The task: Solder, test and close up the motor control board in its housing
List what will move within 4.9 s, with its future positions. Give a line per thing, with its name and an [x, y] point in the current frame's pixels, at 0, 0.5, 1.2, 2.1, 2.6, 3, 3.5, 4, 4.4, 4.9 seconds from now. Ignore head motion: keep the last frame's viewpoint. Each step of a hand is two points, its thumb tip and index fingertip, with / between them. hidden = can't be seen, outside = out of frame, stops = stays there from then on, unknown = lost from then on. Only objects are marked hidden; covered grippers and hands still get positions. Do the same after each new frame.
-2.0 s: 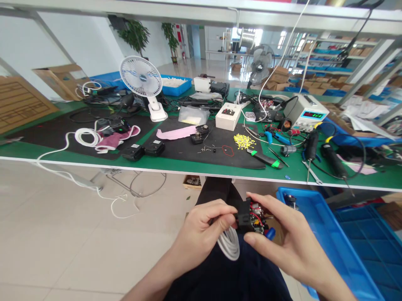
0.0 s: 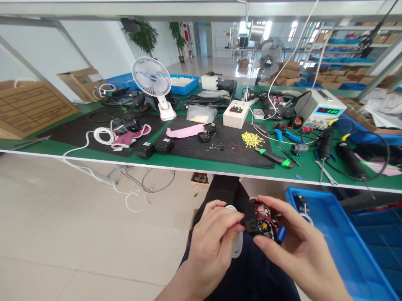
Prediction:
left hand: [236, 223]/[246, 220] [239, 225]/[249, 223] [233, 225]/[244, 223] [241, 227]/[245, 223] [241, 226]/[249, 221] [244, 229]/[249, 229] [241, 229]/[247, 226] [239, 228]/[246, 225] [235, 225]/[245, 226] [242, 229]/[248, 224]
right hand: [257, 236]/[262, 203] [257, 236]/[263, 203] [260, 241]/[261, 223] [268, 232]/[268, 226] [262, 229]/[268, 209] [261, 241]/[260, 207] [257, 237]/[261, 206] [259, 234]/[263, 205] [261, 238]/[259, 221] [262, 238]/[262, 211]

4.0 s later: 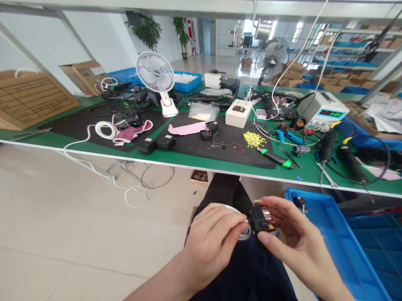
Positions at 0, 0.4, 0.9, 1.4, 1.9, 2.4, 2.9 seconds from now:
black motor control board housing with white cable: [262, 220] [261, 220] [263, 219] [264, 223] [262, 223] [261, 224] [263, 228]
left hand: [240, 226]/[248, 223] [237, 223]/[247, 225] [243, 227]/[249, 222] [241, 229]/[252, 222] [240, 227]/[251, 221] [239, 226]/[251, 221] [243, 238]/[251, 234]
right hand: [260, 233]/[265, 204] [262, 237]/[261, 219] [263, 237]/[264, 210] [258, 234]/[263, 206] [255, 231]/[266, 202] [255, 231]/[267, 205] [259, 242]/[269, 207]

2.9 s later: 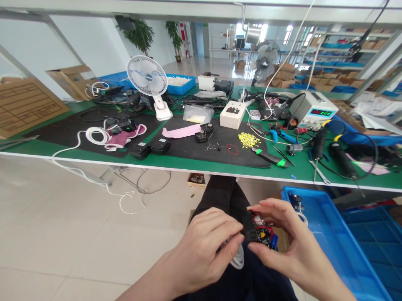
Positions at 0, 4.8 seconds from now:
black motor control board housing with white cable: [258, 229] [237, 188]
silver open-end wrench: [320, 172] [372, 198]
left hand: [239, 239]/[245, 235] [237, 192]/[234, 188]
right hand: [254, 243]/[263, 207] [391, 196]/[385, 198]

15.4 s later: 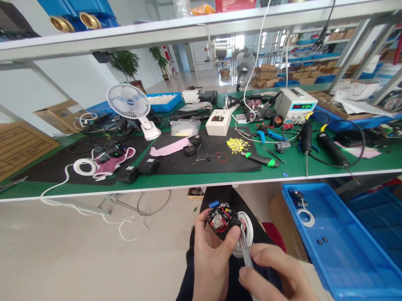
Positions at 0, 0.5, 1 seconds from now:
left hand: [233, 225]/[213, 211] [234, 226]/[216, 213] [237, 234]/[223, 213]

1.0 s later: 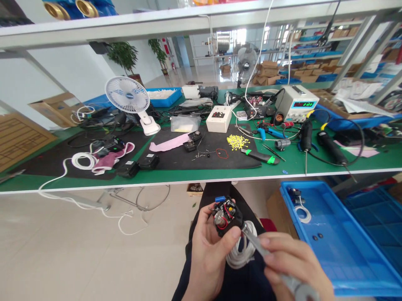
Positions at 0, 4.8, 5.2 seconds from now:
black motor control board housing with white cable: [227, 217] [206, 195] [207, 183]
silver open-end wrench: [270, 258] [293, 163] [287, 162]
left hand: [237, 227]/[223, 207] [216, 201]/[204, 186] [211, 192]/[205, 178]
right hand: [266, 265]/[264, 262] [286, 159]/[291, 157] [278, 163]/[285, 158]

